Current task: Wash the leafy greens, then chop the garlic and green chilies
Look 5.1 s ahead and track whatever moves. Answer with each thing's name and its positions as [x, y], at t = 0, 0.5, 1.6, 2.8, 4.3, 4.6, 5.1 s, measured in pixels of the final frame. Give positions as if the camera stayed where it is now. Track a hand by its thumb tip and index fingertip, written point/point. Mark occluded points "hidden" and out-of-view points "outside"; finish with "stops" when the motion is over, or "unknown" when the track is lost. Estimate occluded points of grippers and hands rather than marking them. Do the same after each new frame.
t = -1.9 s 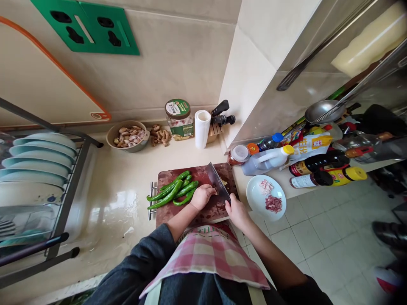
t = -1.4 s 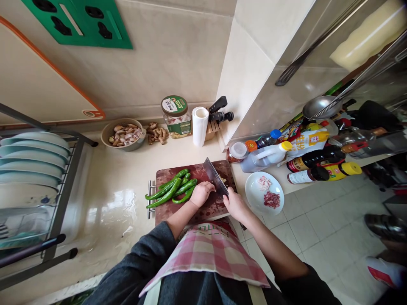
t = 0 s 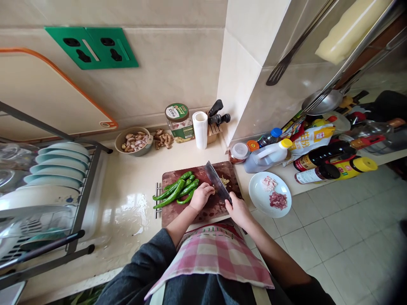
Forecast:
cleaver with black handle: [218, 182] [217, 181] [217, 185] [214, 182] hidden [258, 235] [236, 194]
garlic pieces: [214, 190] [214, 190] [213, 192] [220, 185] [221, 187] stops
left hand: [214, 190]/[216, 193] [213, 190]/[215, 194] [212, 190]/[214, 194] [211, 193]/[213, 195] [212, 194]/[223, 194] [215, 194]/[223, 192] [222, 203]/[218, 192]

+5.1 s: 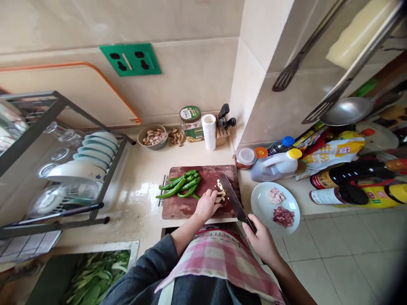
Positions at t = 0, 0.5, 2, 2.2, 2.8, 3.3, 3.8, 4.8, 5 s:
cleaver with black handle: [233, 199] [225, 194] [220, 189] [218, 189] [214, 191] [228, 184] [226, 198] [218, 209] [225, 199]
left hand: [220, 205]/[217, 195] [221, 202]/[220, 195] [216, 198]/[217, 194] [215, 199]/[216, 195] [212, 199]/[214, 199] [216, 191]/[217, 192] [196, 175]/[197, 173] [186, 193]/[181, 179] [187, 195]/[186, 185]
right hand: [245, 224]/[243, 220] [238, 214]/[236, 214] [230, 208]/[230, 209] [230, 208]/[229, 209] [225, 211]/[225, 211] [235, 208]/[236, 210] [235, 212]/[234, 210] [244, 225]/[240, 221] [240, 215]/[239, 212]

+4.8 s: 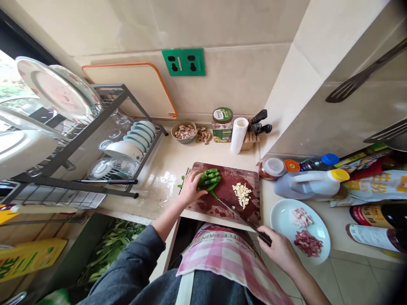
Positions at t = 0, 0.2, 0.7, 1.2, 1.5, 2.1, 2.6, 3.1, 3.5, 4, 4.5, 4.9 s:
cleaver with black handle: [235, 213] [245, 204] [247, 205] [233, 201] [229, 201] [227, 198] [229, 207] [227, 203] [229, 204] [223, 202] stops
green chili: [211, 180] [211, 180] [213, 196] [209, 204] [215, 208] [217, 207] [221, 207] [221, 205] [222, 204] [218, 204] [218, 204] [215, 206]
left hand: [207, 189]/[205, 174] [207, 191]/[208, 182] [204, 196]/[205, 196] [198, 206]/[202, 201] [205, 212]/[207, 210] [211, 214]/[213, 216] [214, 213]/[217, 216] [216, 211]/[219, 214] [214, 208]/[217, 210] [212, 207]/[215, 205] [215, 207]/[216, 207] [211, 211]/[212, 212]
right hand: [262, 237]/[258, 233] [259, 226]/[258, 222] [256, 224]/[257, 222] [249, 218]/[249, 218] [248, 212]/[246, 211] [246, 213]/[246, 211] [247, 213]/[249, 213] [245, 215]/[246, 214] [243, 218]/[245, 219] [239, 215]/[240, 215] stops

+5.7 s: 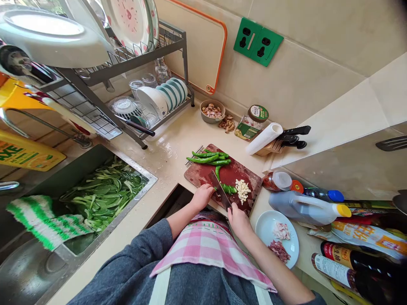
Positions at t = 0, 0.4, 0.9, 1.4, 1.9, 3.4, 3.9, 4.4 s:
cleaver with black handle: [221, 191] [221, 190] [244, 200] [237, 193] [230, 189] [238, 194] [247, 197] [242, 196]
green chili: [225, 188] [227, 188] [228, 188] [226, 191] [226, 194] [227, 192] [232, 194] hidden
left hand: [215, 191]/[215, 193] [215, 190]/[215, 191] [218, 191]/[221, 185] [218, 191]/[221, 185] [218, 191]/[221, 186] [220, 191]/[225, 186] [226, 183]/[226, 184] [222, 167]/[222, 163]
right hand: [232, 206]/[232, 208] [232, 207]/[232, 209] [251, 220]/[250, 222] [248, 214]/[248, 217] [244, 208]/[244, 210] [244, 213]/[243, 215] [256, 217]/[254, 220] [252, 215]/[250, 219]

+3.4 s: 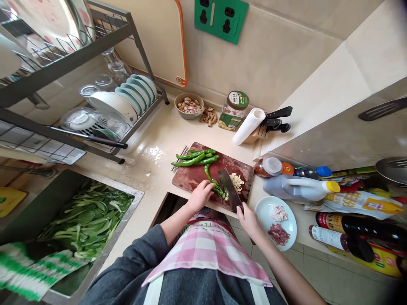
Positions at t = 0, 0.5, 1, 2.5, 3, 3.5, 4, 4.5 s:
cleaver with black handle: [230, 190] [239, 192] [234, 191] [217, 187] [221, 187] [223, 189] [223, 185] [223, 185]
green chili: [219, 191] [225, 191] hidden [229, 178] stops
long green chili: [189, 162] [189, 162] [189, 163] [201, 190] [202, 192] [202, 189] [208, 188] [208, 189]
short curved green chili: [207, 170] [207, 170] [208, 174] [220, 168] stops
left hand: [212, 192]/[216, 185] [216, 182]/[216, 182] [209, 165]/[209, 161] [210, 191]/[211, 191] [211, 196]/[213, 194] [214, 191]/[214, 190] [209, 192]/[209, 186] [211, 194]/[212, 191]
right hand: [239, 207]/[238, 209] [250, 211]/[249, 213] [246, 209]/[246, 212] [233, 199]/[233, 200] [234, 201]/[233, 202] [235, 199]/[234, 201] [233, 199]/[233, 202] [232, 199]/[231, 201]

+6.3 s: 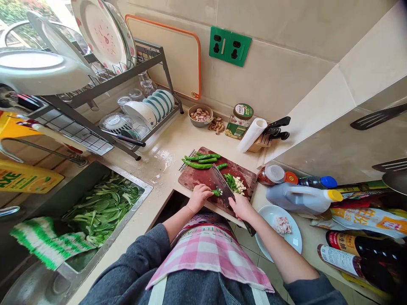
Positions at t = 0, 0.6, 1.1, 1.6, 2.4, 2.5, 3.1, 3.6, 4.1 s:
cleaver with black handle: [223, 185] [227, 182] [223, 186] [224, 186] [223, 185] [223, 184] [224, 185] [221, 185] [228, 191]
right hand: [229, 199]/[228, 202] [234, 196]/[234, 197] [233, 199]/[232, 201] [232, 199]/[231, 202] [230, 200]/[230, 202] [233, 198]/[233, 201] [233, 199]/[232, 201] [230, 199]/[229, 201] [235, 204]/[235, 207]

